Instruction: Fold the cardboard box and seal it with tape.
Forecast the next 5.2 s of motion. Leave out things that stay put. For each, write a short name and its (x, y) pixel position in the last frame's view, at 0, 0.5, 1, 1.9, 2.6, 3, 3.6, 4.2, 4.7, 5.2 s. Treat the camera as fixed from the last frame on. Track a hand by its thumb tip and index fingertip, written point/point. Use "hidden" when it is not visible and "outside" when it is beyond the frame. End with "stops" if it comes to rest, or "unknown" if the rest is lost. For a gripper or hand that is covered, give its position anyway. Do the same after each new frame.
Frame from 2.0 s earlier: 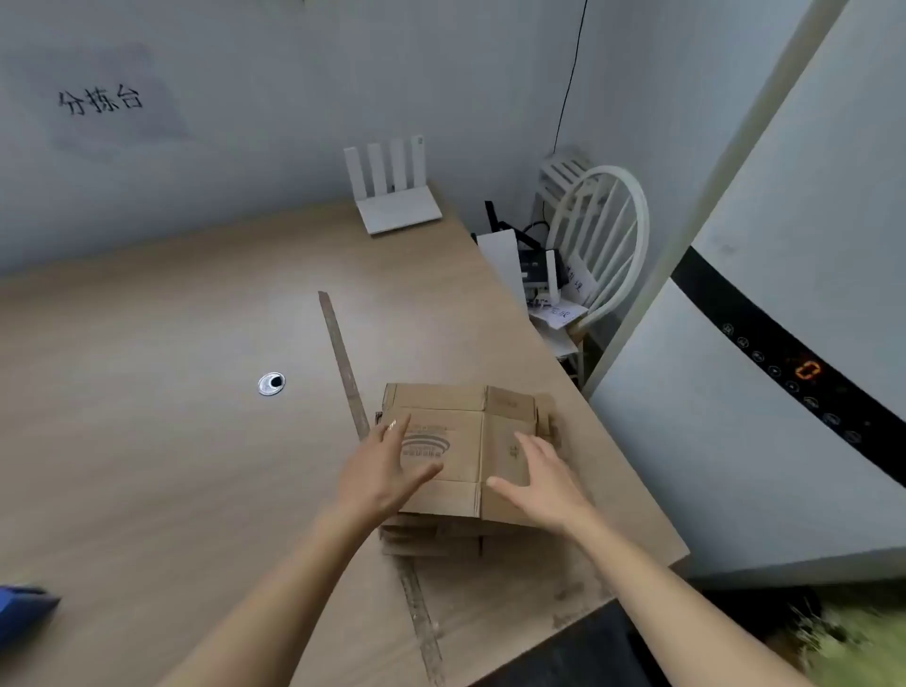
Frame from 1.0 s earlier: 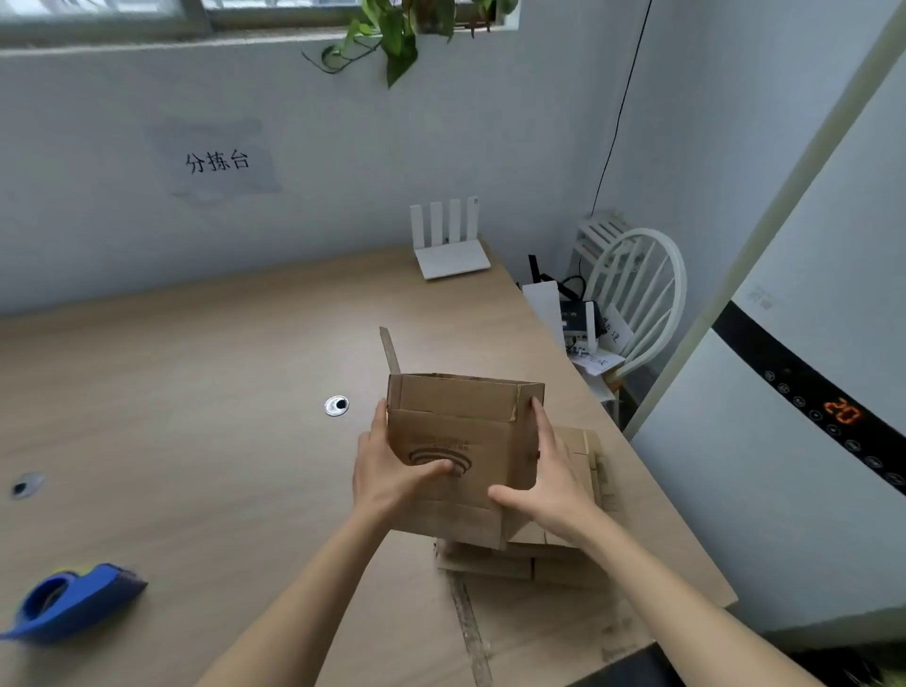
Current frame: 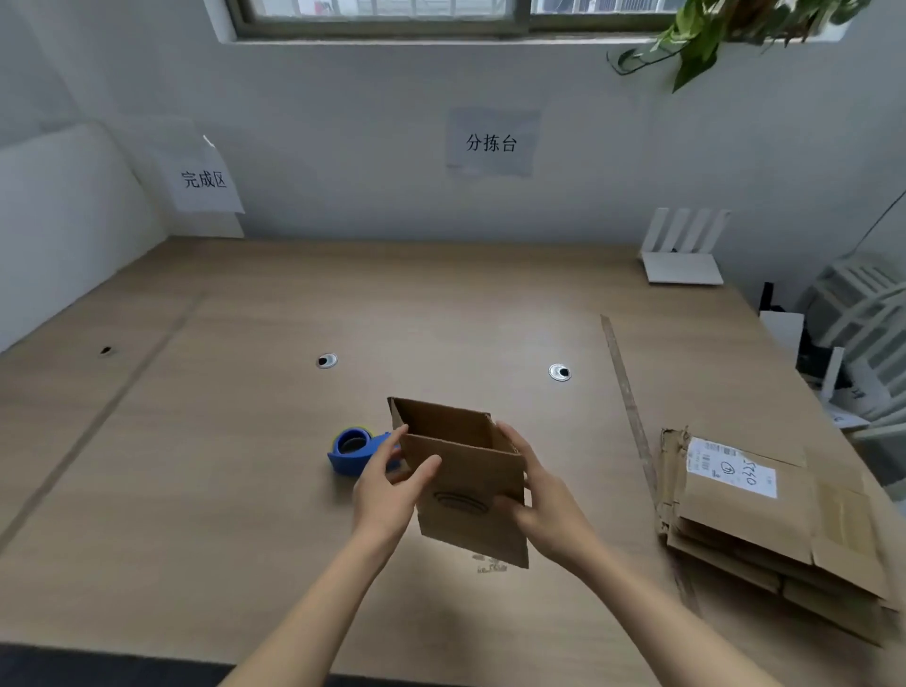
small brown cardboard box: (464, 482) (462, 437) (450, 455) (447, 459) (446, 450) (453, 454) (476, 465) stops
blue tape dispenser: (358, 452) (358, 452) (358, 452) (358, 452) (367, 460) (380, 430) (429, 462) (426, 464) (427, 464) (434, 466)
left hand: (435, 455)/(405, 423) (442, 442)/(419, 408) (439, 466)/(428, 456) (431, 467)/(427, 446) (386, 459)/(380, 428) (387, 416)/(391, 393) (443, 436)/(452, 411) (442, 438)/(450, 414) (445, 437)/(453, 413) (455, 433)/(459, 410)
right hand: (503, 503)/(497, 425) (495, 453)/(501, 400) (476, 475)/(473, 449) (475, 462)/(476, 431) (474, 460)/(476, 429) (476, 462)/(472, 431) (486, 449)/(482, 426) (479, 447)/(467, 430) (474, 444)/(469, 443) (542, 456)/(542, 463)

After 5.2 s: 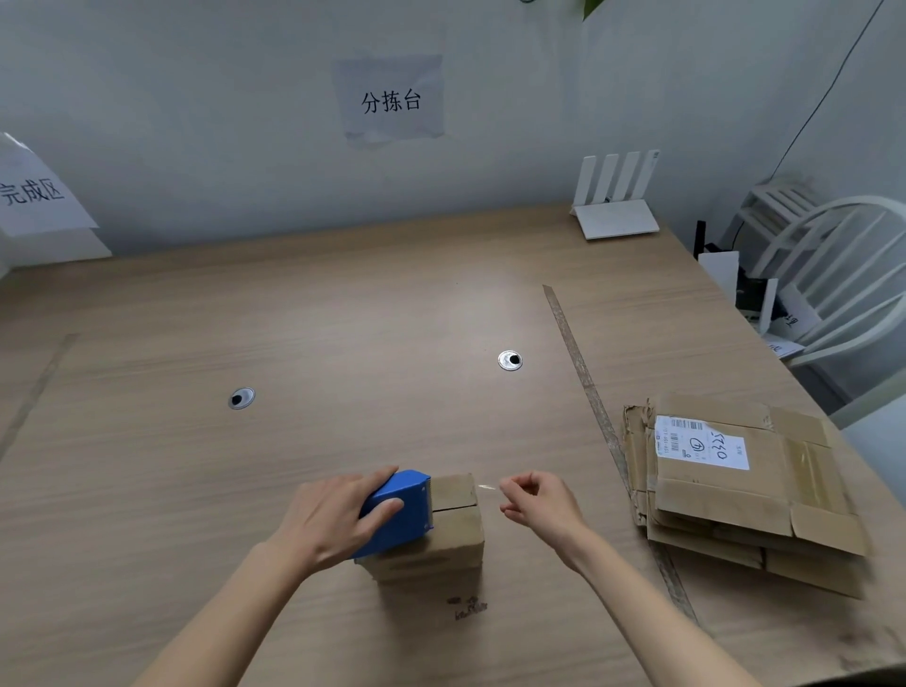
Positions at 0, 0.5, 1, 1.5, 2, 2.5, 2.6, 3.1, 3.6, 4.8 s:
small brown cardboard box: (436, 530) (436, 530) (436, 530) (424, 537) (419, 553) (411, 552) (411, 553) (415, 542) (418, 545) (422, 518)
blue tape dispenser: (385, 513) (382, 511) (385, 511) (367, 520) (304, 573) (308, 573) (305, 573) (279, 586) (317, 573) (275, 572)
left hand: (398, 492)/(399, 455) (390, 494)/(394, 454) (392, 503)/(398, 459) (376, 498)/(384, 462) (324, 537)/(334, 520) (328, 538)/(329, 534) (323, 539)/(324, 535) (298, 551)/(304, 543) (341, 538)/(322, 551) (376, 562)/(370, 496)
right hand: (505, 485)/(506, 491) (492, 497)/(496, 503) (488, 518)/(501, 485) (440, 558)/(435, 480) (463, 561)/(444, 487) (457, 557)/(429, 489) (445, 560)/(424, 486) (364, 537)/(389, 490) (361, 545)/(390, 497) (404, 577)/(408, 478)

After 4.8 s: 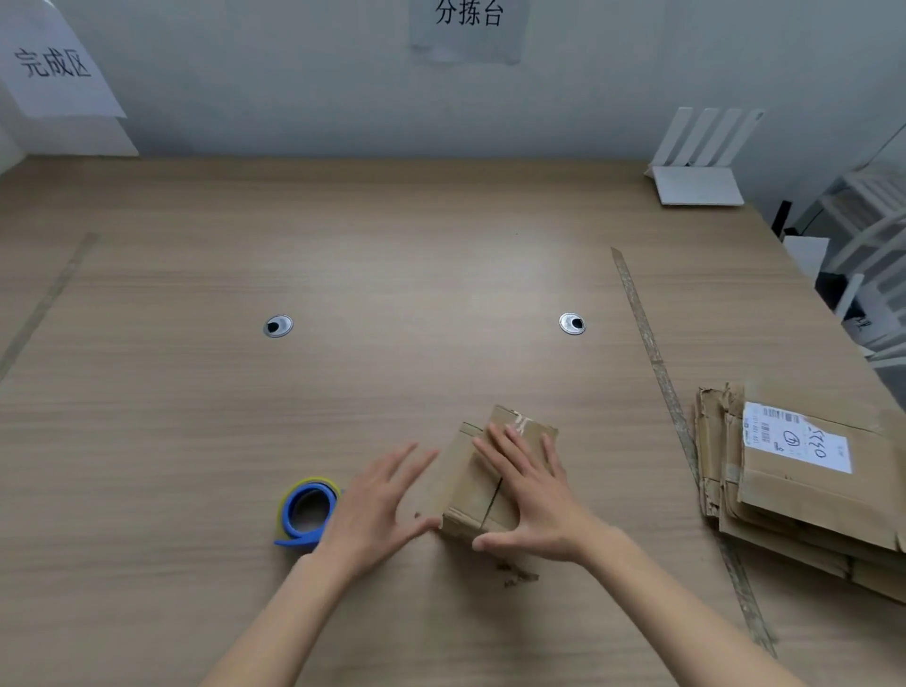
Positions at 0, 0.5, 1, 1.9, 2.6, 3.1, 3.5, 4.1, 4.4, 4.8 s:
small brown cardboard box: (490, 479) (493, 443) (485, 435) (490, 438) (490, 438) (490, 438) (490, 438) (486, 438) (479, 440) (478, 441)
blue tape dispenser: (310, 516) (310, 516) (310, 516) (365, 478) (400, 507) (410, 500) (412, 498) (421, 496) (378, 500) (403, 505)
left hand: (437, 518)/(434, 448) (488, 502)/(485, 441) (474, 490)/(460, 425) (380, 496)/(370, 447) (433, 491)/(418, 455) (452, 481)/(428, 453) (451, 482)/(427, 458) (452, 481)/(431, 456) (418, 480)/(399, 461) (441, 491)/(409, 479)
right hand: (471, 539)/(480, 434) (507, 498)/(504, 425) (495, 490)/(503, 404) (420, 458)/(410, 422) (554, 449)/(550, 455) (556, 457)/(556, 464) (544, 466)/(545, 473) (476, 468)/(521, 412) stops

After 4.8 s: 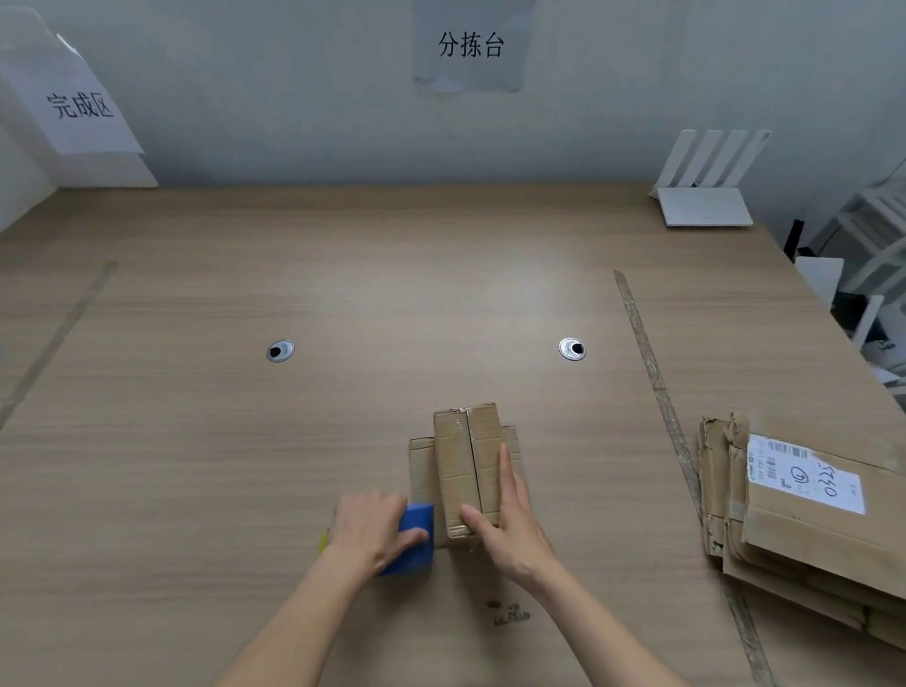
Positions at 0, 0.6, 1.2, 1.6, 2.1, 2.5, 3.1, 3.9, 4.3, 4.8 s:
small brown cardboard box: (467, 473) (469, 476) (471, 475) (483, 469) (510, 480) (496, 476) (478, 464) stops
blue tape dispenser: (389, 538) (347, 531) (327, 536) (327, 536) (327, 536) (327, 536) (327, 536) (315, 488) (310, 465) (371, 462)
left hand: (429, 524)/(398, 509) (379, 532)/(362, 483) (464, 513)/(462, 443) (474, 483)/(479, 444) (499, 543)/(476, 463) (482, 531)/(475, 463) (423, 523)/(398, 465) (329, 507)/(331, 450) (324, 484)/(325, 413) (382, 474)/(388, 404)
right hand: (461, 505)/(506, 441) (424, 519)/(508, 447) (474, 543)/(505, 449) (466, 534)/(519, 454) (573, 484)/(552, 436) (509, 476)/(525, 430) (494, 468)/(498, 420) (388, 484)/(365, 460) (372, 441)/(365, 435) (426, 428)/(422, 432)

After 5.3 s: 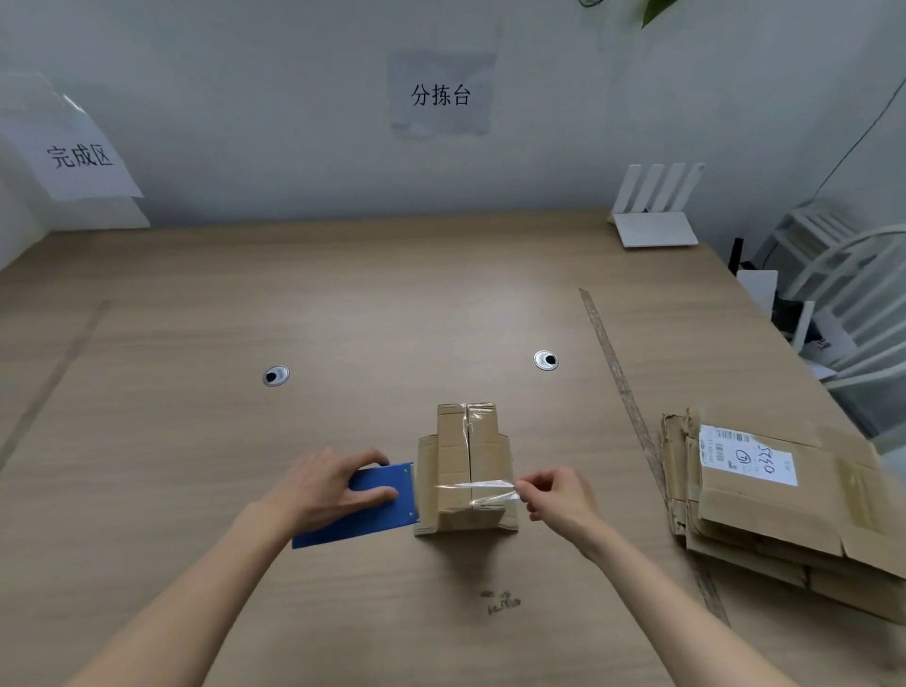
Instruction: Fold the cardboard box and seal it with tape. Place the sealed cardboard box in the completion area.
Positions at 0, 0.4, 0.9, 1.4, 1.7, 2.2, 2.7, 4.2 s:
small brown cardboard box: (469, 469) (469, 469) (466, 464) (461, 465) (459, 466) (459, 466) (457, 465) (327, 284)
blue tape dispenser: (361, 504) (368, 509) (386, 502) (364, 510) (362, 511) (359, 499) (348, 518) (302, 542)
left hand: (392, 485)/(387, 463) (399, 489)/(392, 470) (414, 483)/(402, 465) (393, 491)/(389, 469) (393, 492)/(383, 473) (377, 492)/(367, 461) (385, 513)/(356, 469) (347, 327)/(199, 222)
right hand: (518, 487)/(516, 496) (514, 497)/(514, 507) (491, 469)/(518, 439) (435, 497)/(489, 440) (435, 498)/(488, 439) (427, 504)/(490, 443) (478, 475)/(500, 432) (366, 309)/(383, 225)

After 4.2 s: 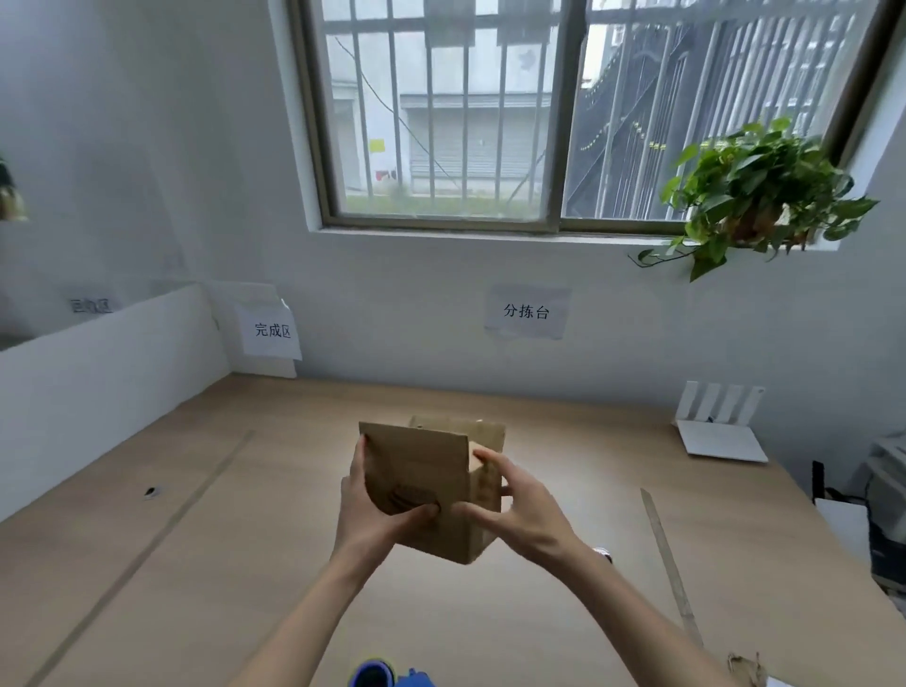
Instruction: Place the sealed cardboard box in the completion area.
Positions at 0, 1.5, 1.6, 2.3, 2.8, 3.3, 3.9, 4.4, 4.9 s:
small brown cardboard box: (435, 484) (43, 389) (67, 388) (164, 406) (174, 391) (138, 369) (105, 384) (105, 384) hidden
left hand: (441, 515)/(371, 433) outside outside (128, 410)/(134, 392) (149, 400)/(152, 379) (140, 377)/(146, 357) (140, 326)/(152, 293) (157, 364)/(191, 304) (464, 584)/(509, 437)
right hand: (456, 507)/(473, 448) (62, 410)/(77, 372) (80, 408)/(97, 373) (166, 423)/(176, 398) (186, 407)/(198, 385) (181, 379)/(196, 357) (161, 328)/(199, 288) (165, 367)/(238, 315) outside

